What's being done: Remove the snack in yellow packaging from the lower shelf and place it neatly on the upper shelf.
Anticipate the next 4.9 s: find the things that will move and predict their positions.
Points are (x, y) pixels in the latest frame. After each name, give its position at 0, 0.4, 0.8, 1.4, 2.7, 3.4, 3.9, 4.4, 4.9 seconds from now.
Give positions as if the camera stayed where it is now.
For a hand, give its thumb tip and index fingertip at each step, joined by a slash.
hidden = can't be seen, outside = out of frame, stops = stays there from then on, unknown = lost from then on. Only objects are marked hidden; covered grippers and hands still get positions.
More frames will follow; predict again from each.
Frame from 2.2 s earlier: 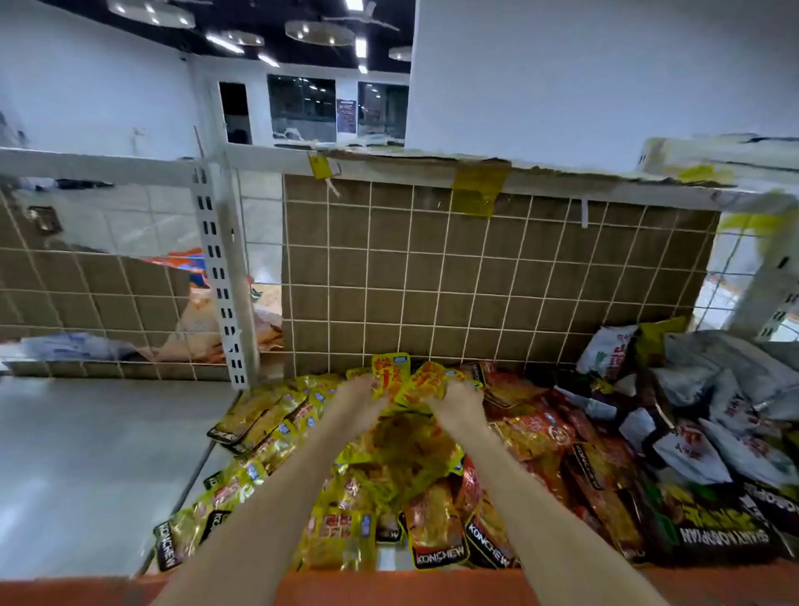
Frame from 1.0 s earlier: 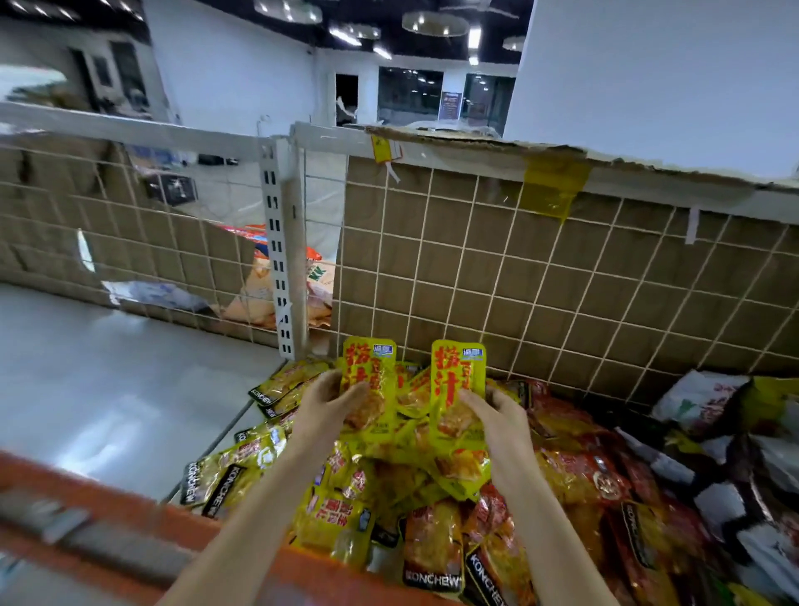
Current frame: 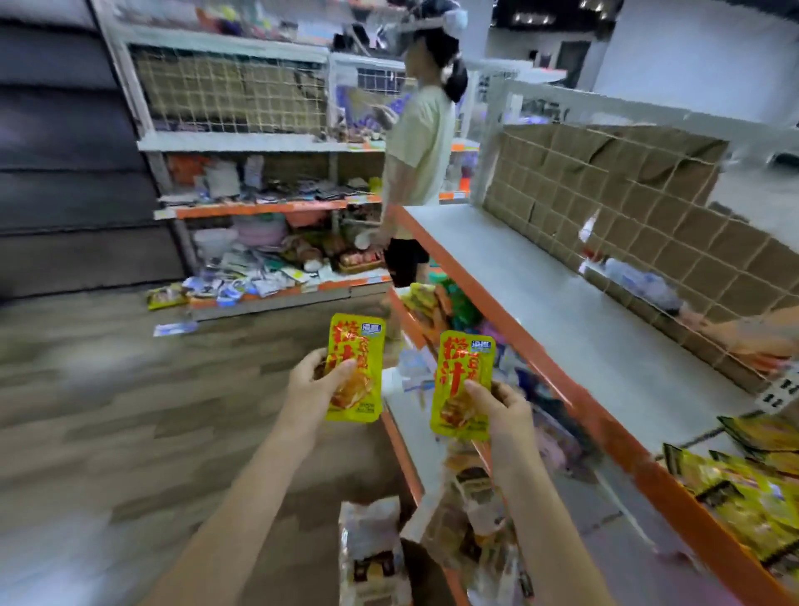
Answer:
yellow tofu snack packet: (355, 367) (288, 315) (328, 240) (370, 203) (460, 199) (461, 190) (461, 187) (452, 182) hidden
yellow tofu snack packet: (462, 385) (363, 315) (372, 240) (395, 208) (468, 199) (465, 192) (467, 193) (462, 189) hidden
left hand: (353, 359)/(350, 352) (290, 308)/(285, 304) (330, 240)/(329, 237) (374, 205)/(376, 204) (465, 203)/(463, 201) (463, 202)/(472, 207) (466, 204)/(475, 200) (445, 216)/(456, 220) (435, 288)/(450, 298)
right hand: (461, 385)/(460, 383) (368, 317)/(369, 316) (377, 247)/(377, 249) (402, 219)/(403, 220) (474, 213)/(485, 214) (469, 205)/(482, 213) (471, 209)/(483, 209) (445, 225)/(454, 235) (419, 311)/(437, 319)

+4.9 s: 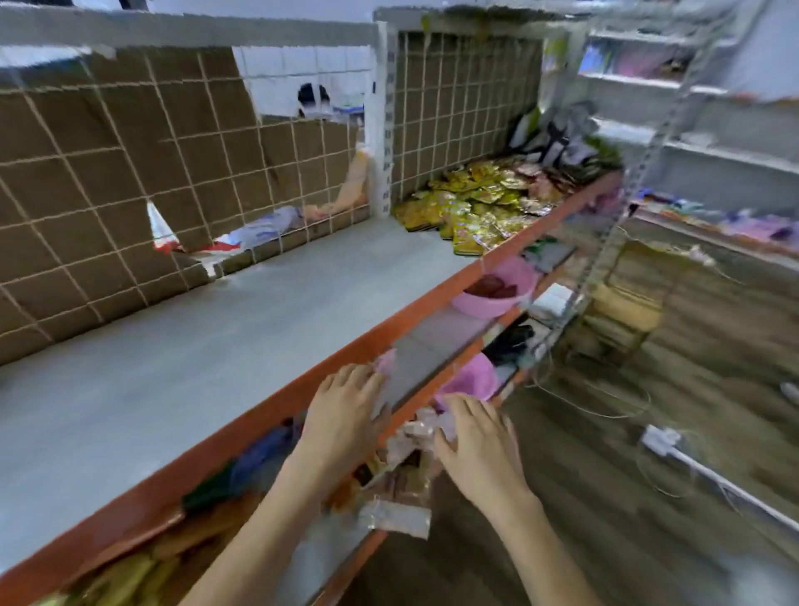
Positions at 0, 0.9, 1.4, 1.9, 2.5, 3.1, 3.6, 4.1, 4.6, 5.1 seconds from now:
yellow tofu snack packet: hidden hidden (493, 168) (493, 168) (488, 167) (483, 170) (502, 176) (525, 203) (545, 267) (636, 442)
yellow tofu snack packet: hidden hidden (518, 176) (518, 176) (506, 177) (511, 168) (539, 165) (539, 192) (524, 238) (552, 358)
left hand: (383, 410)/(378, 394) (573, 272)/(564, 273) (575, 222)/(561, 226) (525, 188)/(509, 184) (494, 164)/(481, 172) (492, 165)/(472, 168) (513, 166)/(494, 168) (544, 180)/(504, 204) (554, 256)/(549, 257) (646, 422)/(651, 427)
right hand: (432, 428)/(438, 398) (598, 284)/(612, 265) (606, 235)/(603, 233) (552, 194)/(548, 194) (517, 173)/(514, 173) (512, 162)/(512, 159) (542, 158)/(535, 160) (547, 183)/(531, 181) (540, 233)/(525, 229) (578, 348)/(560, 346)

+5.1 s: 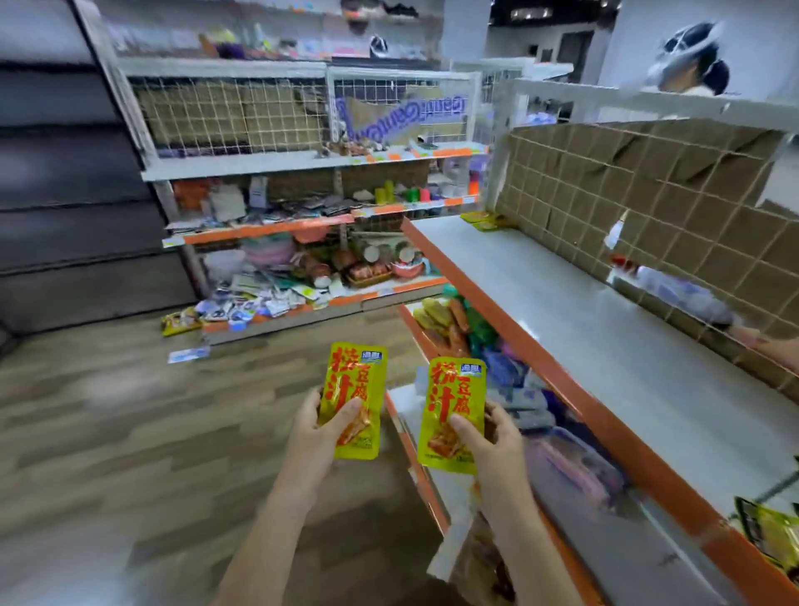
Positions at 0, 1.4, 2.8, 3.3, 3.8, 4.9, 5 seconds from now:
yellow tofu snack packet: (353, 400) (356, 229) (471, 220) (471, 216) (471, 215) hidden hidden
yellow tofu snack packet: (453, 414) (398, 234) (482, 230) (480, 226) (479, 225) hidden hidden
left hand: (358, 398)/(353, 393) (358, 225)/(357, 222) (470, 217)/(475, 208) (468, 217)/(479, 209) (467, 217)/(476, 210) (431, 373)/(445, 370) (437, 396)/(452, 395)
right hand: (450, 421)/(456, 403) (394, 229)/(400, 226) (475, 224)/(493, 228) (474, 221)/(490, 217) (472, 221)/(490, 220) (400, 380)/(423, 397) (404, 401)/(428, 422)

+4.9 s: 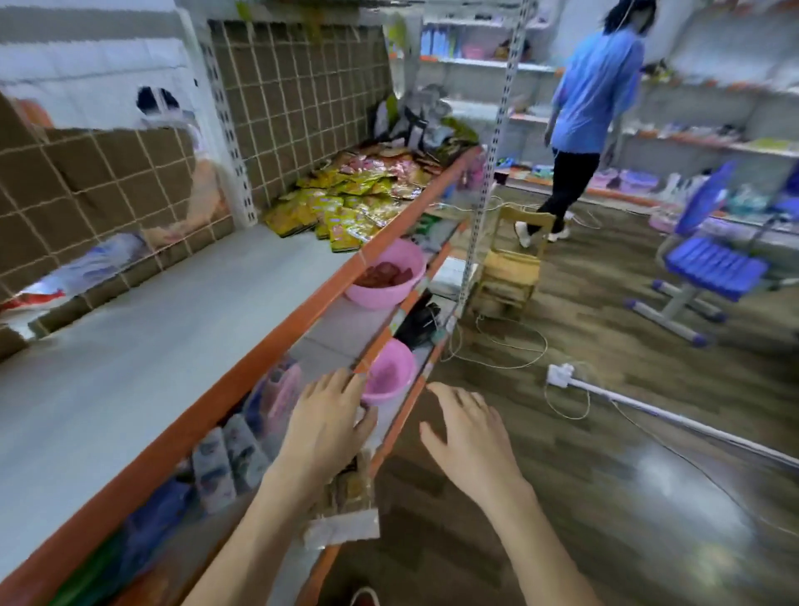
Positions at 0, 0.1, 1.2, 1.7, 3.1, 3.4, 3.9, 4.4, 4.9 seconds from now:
yellow tofu snack packet: hidden hidden (339, 171) (339, 171) (334, 166) (337, 154) (361, 164) (384, 207) (441, 277)
yellow tofu snack packet: hidden hidden hidden hidden (353, 166) (361, 150) (372, 160) (372, 196) (399, 246)
left hand: (366, 424)/(362, 401) (390, 399)/(391, 373) (447, 193)/(437, 199) (375, 169)/(366, 166) (339, 171)/(327, 172) (341, 153)/(326, 159) (362, 168)/(358, 169) (384, 209)/(379, 210) (442, 281)/(439, 281)
right hand: (422, 416)/(427, 377) (442, 393)/(447, 356) (474, 199)/(471, 190) (401, 179)/(410, 187) (356, 163)/(354, 161) (364, 149)/(361, 146) (375, 160)/(368, 157) (379, 196)/(367, 196) (403, 248)/(400, 247)

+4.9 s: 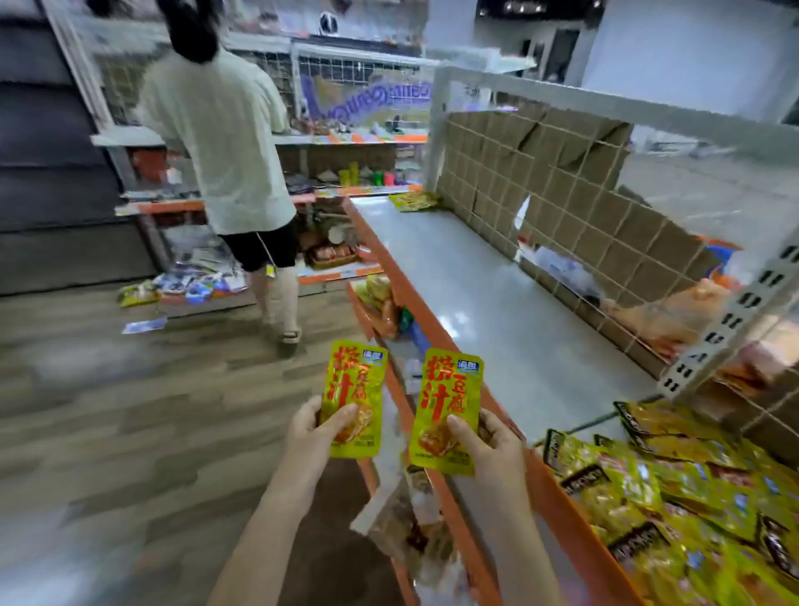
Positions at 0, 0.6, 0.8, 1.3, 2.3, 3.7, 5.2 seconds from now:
yellow tofu snack packet: (355, 399) (221, 313) (235, 283) (255, 211) (350, 175) (387, 184) (373, 173)
yellow tofu snack packet: (447, 410) (294, 315) (296, 285) (306, 219) (371, 185) (394, 191) (381, 181)
left hand: (353, 406)/(356, 402) (225, 321)/(225, 316) (238, 290)/(239, 286) (257, 218)/(257, 213) (355, 187)/(355, 179) (394, 200)/(399, 186) (357, 239)/(367, 245)
right hand: (447, 422)/(446, 411) (296, 321)/(298, 316) (299, 289)/(301, 285) (307, 221)/(310, 222) (378, 200)/(379, 194) (398, 205)/(415, 201) (339, 259)/(353, 266)

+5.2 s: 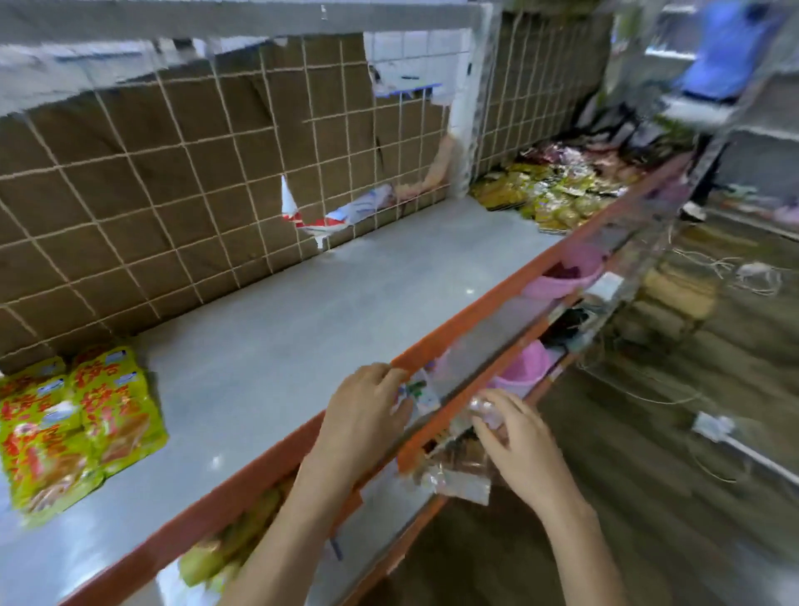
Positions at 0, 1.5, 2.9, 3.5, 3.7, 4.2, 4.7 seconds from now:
yellow tofu snack packet: hidden (614, 161) (572, 162) (567, 164) (579, 167) (609, 198) (641, 275)
yellow tofu snack packet: hidden hidden (575, 174) (581, 172) (594, 171) (616, 193) (613, 245)
left hand: (406, 404)/(403, 390) (649, 206)/(632, 209) (566, 170)/(536, 169) (561, 168)/(531, 174) (569, 173)/(546, 174) (595, 218)/(588, 210) (629, 291)/(623, 287)
right hand: (473, 416)/(474, 388) (678, 229)/(671, 222) (577, 178)/(582, 170) (582, 179)/(581, 173) (593, 180)/(586, 177) (615, 194)/(611, 198) (618, 249)/(612, 254)

